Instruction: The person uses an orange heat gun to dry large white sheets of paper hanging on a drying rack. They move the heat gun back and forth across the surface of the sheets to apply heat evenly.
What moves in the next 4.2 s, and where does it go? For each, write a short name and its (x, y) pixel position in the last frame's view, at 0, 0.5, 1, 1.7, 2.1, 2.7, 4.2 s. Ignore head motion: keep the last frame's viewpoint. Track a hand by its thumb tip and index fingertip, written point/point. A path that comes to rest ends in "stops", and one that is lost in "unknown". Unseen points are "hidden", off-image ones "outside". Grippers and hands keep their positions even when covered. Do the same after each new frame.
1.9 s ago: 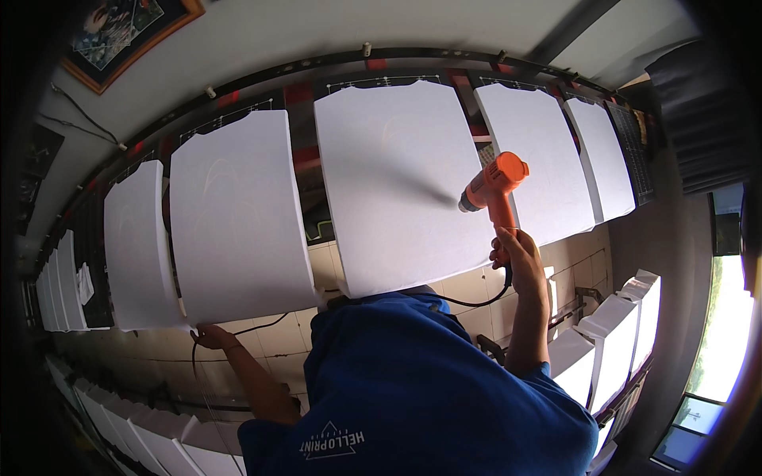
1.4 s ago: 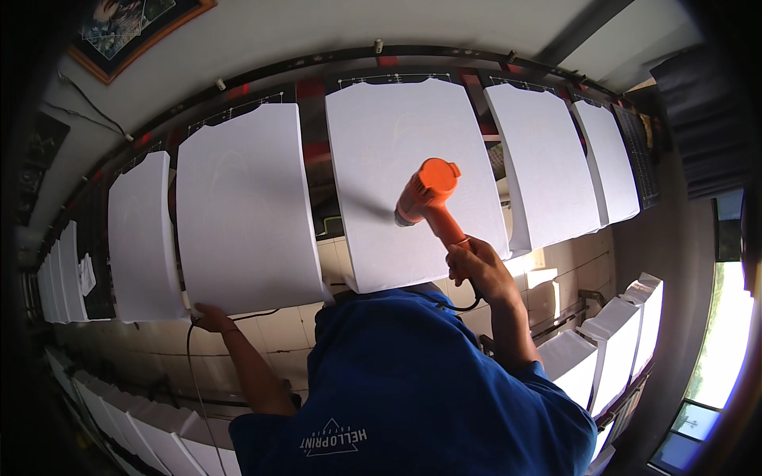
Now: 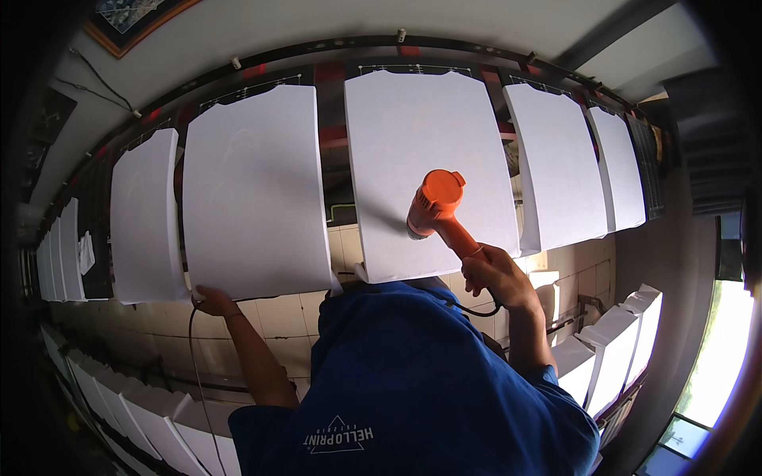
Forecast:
orange heat gun: (439, 207) (469, 194) (492, 182) (524, 202) (525, 187) (465, 181) (240, 91)
black power cord: (193, 312) (194, 312) (194, 311) (199, 317) (219, 337) (177, 356) (150, 315)
left hand: (197, 284)/(195, 294) (197, 284)/(194, 294) (197, 284)/(194, 294) (201, 295)/(201, 295) (217, 324)/(221, 316) (172, 336)/(176, 330) (145, 298)/(153, 292)
right hand: (466, 259)/(463, 263) (489, 247)/(485, 254) (504, 239)/(499, 246) (534, 251)/(528, 255) (536, 235)/(526, 240) (474, 235)/(463, 228) (244, 125)/(253, 137)

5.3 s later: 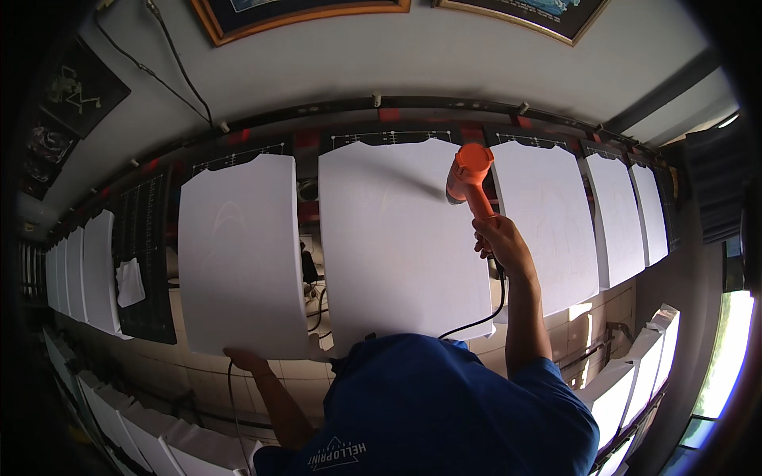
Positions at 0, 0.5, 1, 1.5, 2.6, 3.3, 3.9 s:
orange heat gun: (470, 175) (484, 200) (471, 201) (441, 176) (393, 169) (356, 172) (371, 147)
right hand: (479, 221)/(478, 228) (499, 247)/(498, 255) (489, 249)/(489, 257) (459, 220)/(460, 228) (421, 208)/(424, 218) (382, 206)/(389, 218) (381, 188)/(387, 200)

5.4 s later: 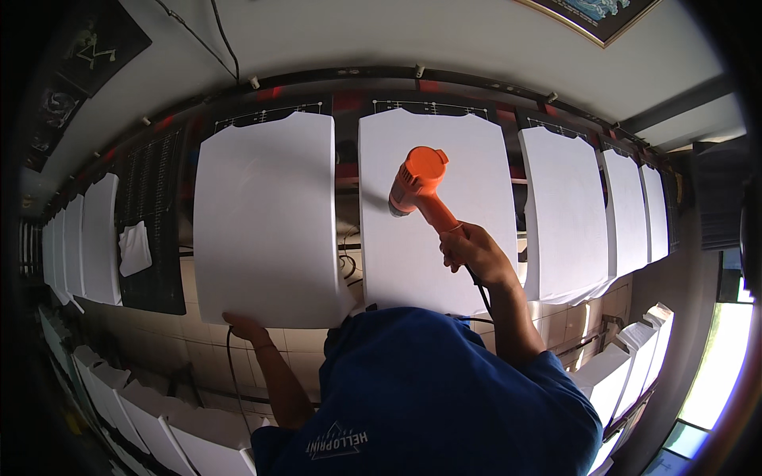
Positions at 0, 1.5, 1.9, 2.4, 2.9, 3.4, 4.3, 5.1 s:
orange heat gun: (419, 183) (526, 198) (416, 204) (536, 212) (421, 222) (540, 225) (525, 232) (426, 242)
black power cord: (230, 331) (229, 332) (220, 327) (218, 328) stops
left hand: (223, 311)/(235, 309) (223, 310)/(232, 310) (225, 308)/(207, 312) stops
right hand: (446, 235)/(445, 241) (525, 240)/(520, 248) (444, 256)/(438, 265) (536, 254)/(528, 259) (450, 275)/(444, 280) (541, 266)/(531, 272) (534, 278)/(524, 282) (451, 299)/(446, 300)

